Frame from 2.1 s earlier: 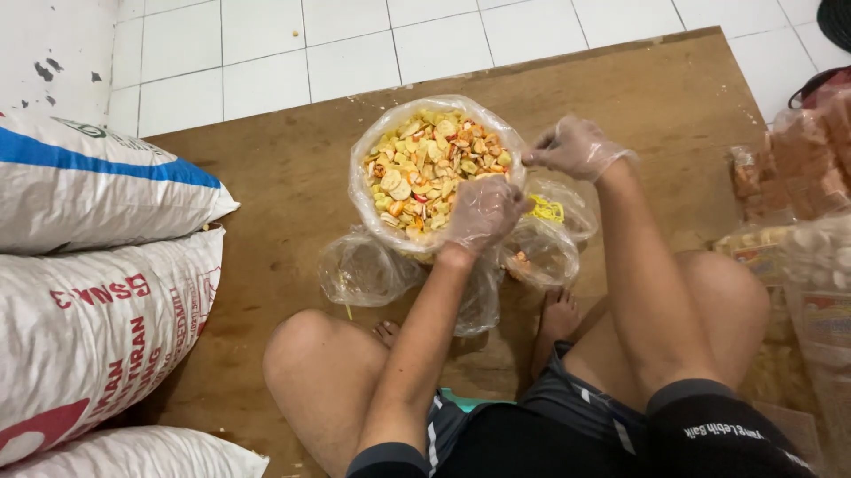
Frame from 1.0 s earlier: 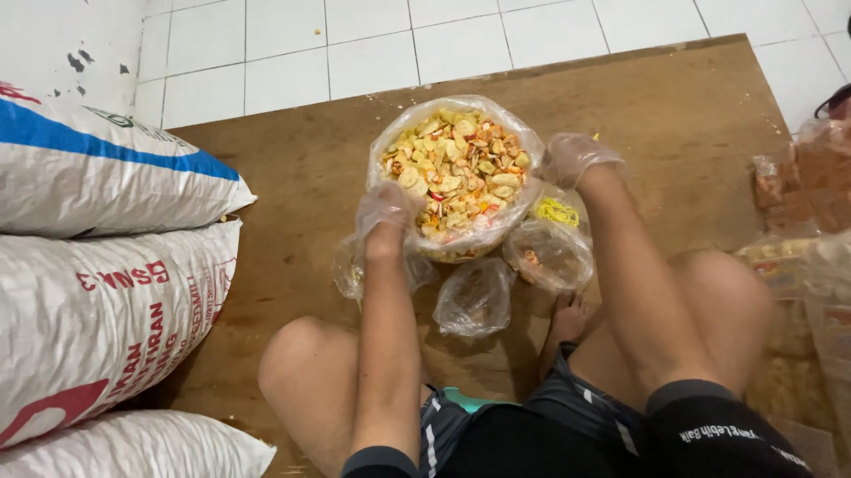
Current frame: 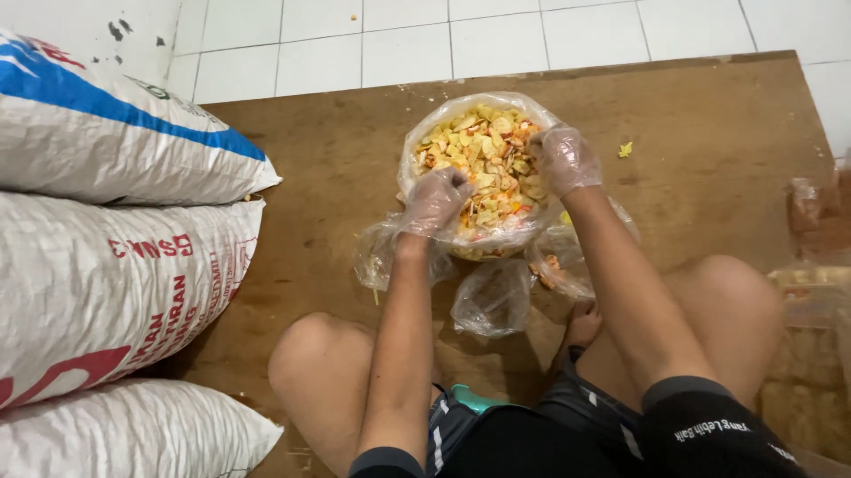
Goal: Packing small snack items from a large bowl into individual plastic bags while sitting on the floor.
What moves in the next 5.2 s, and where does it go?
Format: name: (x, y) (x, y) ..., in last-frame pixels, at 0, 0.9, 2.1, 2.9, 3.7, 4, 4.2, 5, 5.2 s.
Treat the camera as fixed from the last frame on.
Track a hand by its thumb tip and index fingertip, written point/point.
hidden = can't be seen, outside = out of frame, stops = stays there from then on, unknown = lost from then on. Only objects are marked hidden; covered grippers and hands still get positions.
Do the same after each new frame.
small orange snack piece: hidden hidden hidden hidden (587, 148) (609, 166) hidden hidden hidden
left hand: (476, 193)/(472, 193) (553, 199)/(549, 200) (457, 179)/(454, 186) (465, 197)/(460, 198) (577, 199)/(571, 197) (580, 207)/(576, 196) (549, 192)/(545, 191) (497, 182)/(486, 172) (505, 173)/(495, 161)
right hand: (535, 150)/(531, 150) (600, 197)/(608, 196) (522, 189)/(527, 186) (521, 189)/(522, 188) (587, 154)/(591, 153) (605, 175)/(613, 177) (601, 204)/(607, 204) (575, 169)/(576, 162) (568, 154)/(572, 153)

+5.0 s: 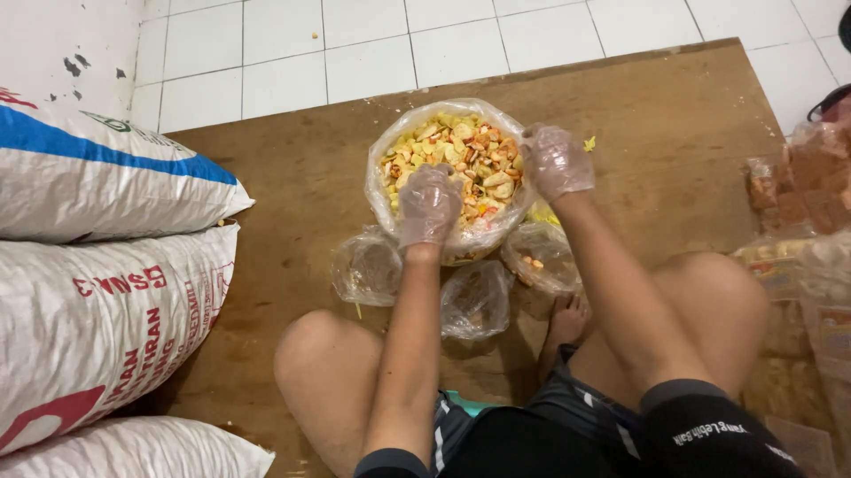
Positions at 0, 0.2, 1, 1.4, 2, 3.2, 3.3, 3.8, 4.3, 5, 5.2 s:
left hand: (462, 188)/(451, 179) (469, 179)/(459, 168) (472, 175)/(465, 163) (477, 180)/(467, 170) (480, 174)/(467, 166) (548, 199)/(546, 196) (554, 202)/(550, 200) (484, 166)/(483, 173) (453, 168)/(451, 176) (476, 197)/(468, 197) (480, 186)/(476, 190)
right hand: (537, 169)/(538, 162) (530, 156)/(534, 154) (517, 151)/(515, 155) (514, 153)/(513, 156) (508, 154)/(511, 155) (555, 144)/(556, 140) (563, 144)/(564, 141) (569, 213)/(584, 216) (551, 201)/(562, 205) (521, 156)/(528, 160) (522, 156)/(529, 159)

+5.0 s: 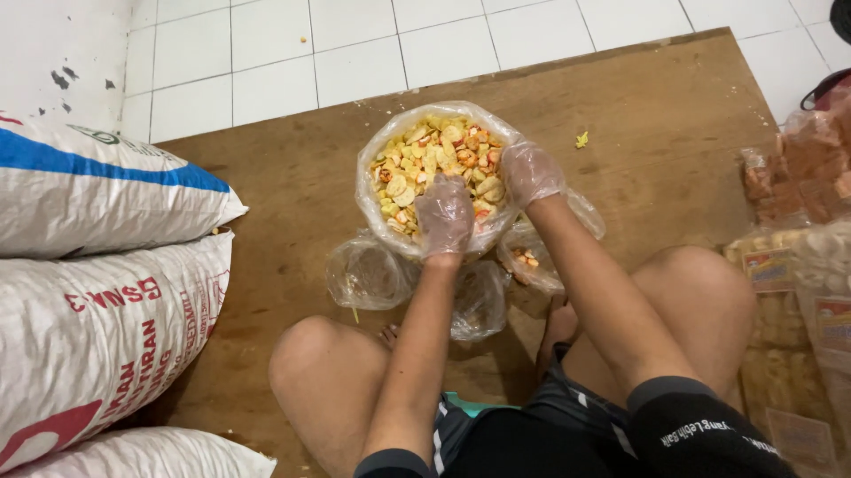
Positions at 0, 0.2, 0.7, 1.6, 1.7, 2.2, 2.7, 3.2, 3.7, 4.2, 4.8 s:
left hand: (465, 201)/(456, 201) (467, 190)/(463, 194) (504, 200)/(507, 195) (462, 185)/(459, 195) (452, 181)/(447, 190) (448, 187)/(448, 168) (447, 181)/(446, 176) (452, 188)/(448, 184) (443, 181)/(446, 176) (458, 182)/(455, 184) (462, 187)/(455, 190)
right hand: (508, 157)/(515, 161) (508, 157)/(516, 160) (504, 170)/(501, 168) (542, 215)/(554, 210) (542, 226)/(557, 215) (511, 189)/(528, 189) (466, 159)/(470, 165) (477, 166)/(478, 163) (507, 164)/(505, 155) (527, 206)/(528, 203) (542, 223)/(547, 225)

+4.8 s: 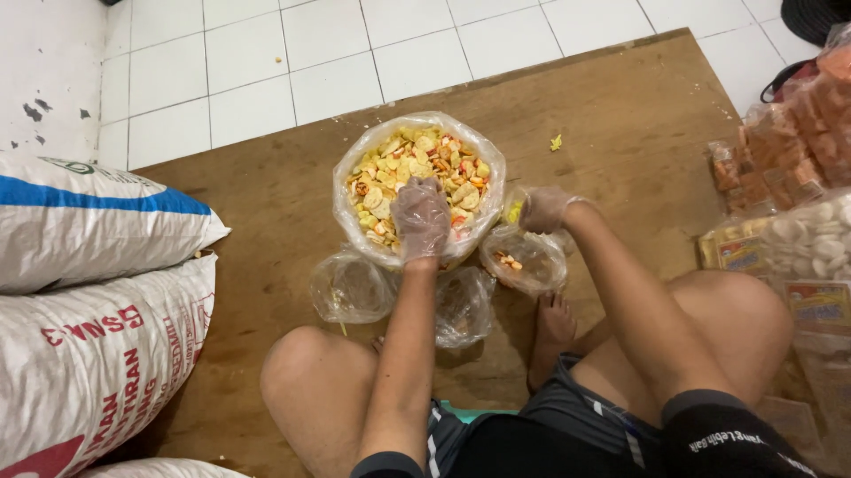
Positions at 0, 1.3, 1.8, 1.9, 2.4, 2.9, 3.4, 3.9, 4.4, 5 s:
left hand: (440, 197)/(434, 200) (456, 219)/(449, 226) (453, 241)/(450, 241) (453, 238)/(452, 240) (439, 239)/(443, 243) (438, 240)/(442, 241) (442, 237)/(444, 237) (451, 232)/(450, 232) (434, 193)/(431, 198) (429, 183)/(422, 181)
right hand: (522, 227)/(528, 229) (469, 210)/(463, 204) (467, 223)/(469, 215) (475, 220)/(471, 215) (447, 234)/(465, 224) (453, 227)/(466, 218) (451, 223)/(463, 216) (450, 209)/(462, 201) (448, 197)/(446, 186) (444, 175)/(445, 163)

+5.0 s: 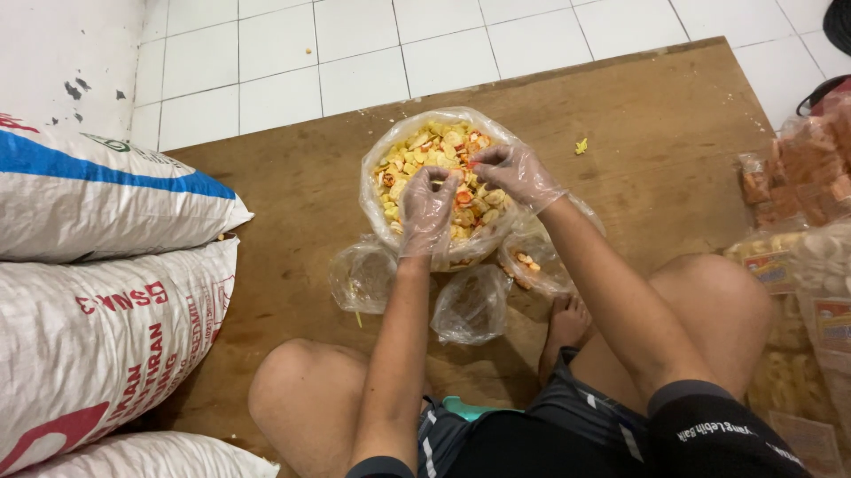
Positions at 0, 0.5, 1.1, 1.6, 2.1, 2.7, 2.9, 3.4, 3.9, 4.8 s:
small red-orange snack piece: (472, 165) (493, 156) (554, 149) hidden hidden hidden hidden hidden hidden hidden
small red-edged snack piece: hidden hidden hidden hidden hidden (460, 194) (457, 195) (452, 190) (519, 198) hidden
left hand: (457, 177)/(450, 174) (500, 194)/(497, 187) (524, 193)/(529, 185) (466, 198)/(462, 195) (462, 205)/(463, 206) (461, 195)/(458, 191) (459, 195)/(454, 188) (453, 196)/(453, 185) (525, 201)/(527, 199) (439, 182)/(439, 190)
right hand: (472, 169)/(473, 158) (492, 157)/(494, 143) (555, 154)/(557, 141) (557, 229)/(547, 223) (555, 207)/(549, 205) (487, 161)/(480, 147) (463, 150)/(467, 154) (471, 160)/(468, 149) (522, 146)/(519, 131) (548, 231)/(546, 227)

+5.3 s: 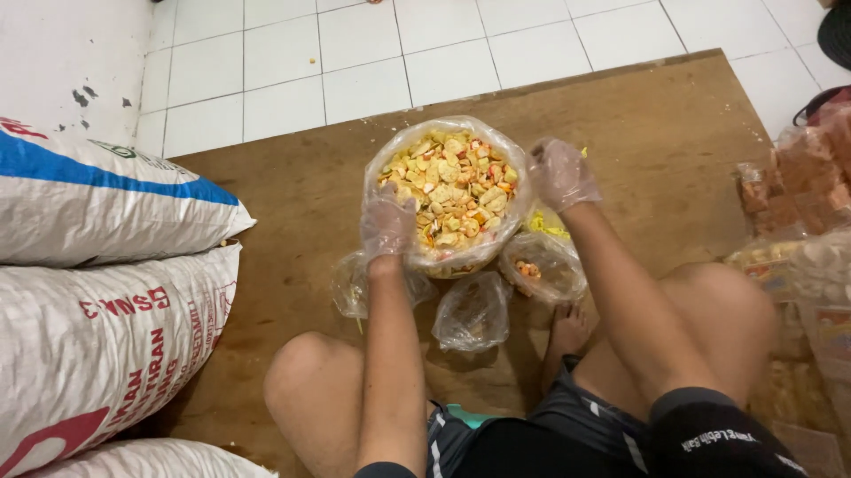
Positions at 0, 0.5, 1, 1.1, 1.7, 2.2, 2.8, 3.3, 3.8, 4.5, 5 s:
left hand: (416, 203)/(397, 189) (420, 207)/(396, 187) (404, 199)/(402, 185) (402, 193)/(402, 184) (428, 197)/(427, 195) (453, 191)/(453, 184) (497, 194)/(499, 190) (449, 189)/(451, 189) (436, 193)/(436, 190) (514, 207)/(517, 201) (500, 192)/(503, 193)
right hand: (524, 169)/(527, 165) (465, 188)/(460, 168) (463, 181)/(461, 174) (461, 181)/(458, 171) (462, 184)/(456, 167) (476, 168)/(481, 158) (512, 169)/(513, 135) (463, 187)/(463, 178) (460, 192)/(457, 184) (511, 167)/(514, 153) (543, 208)/(543, 202)

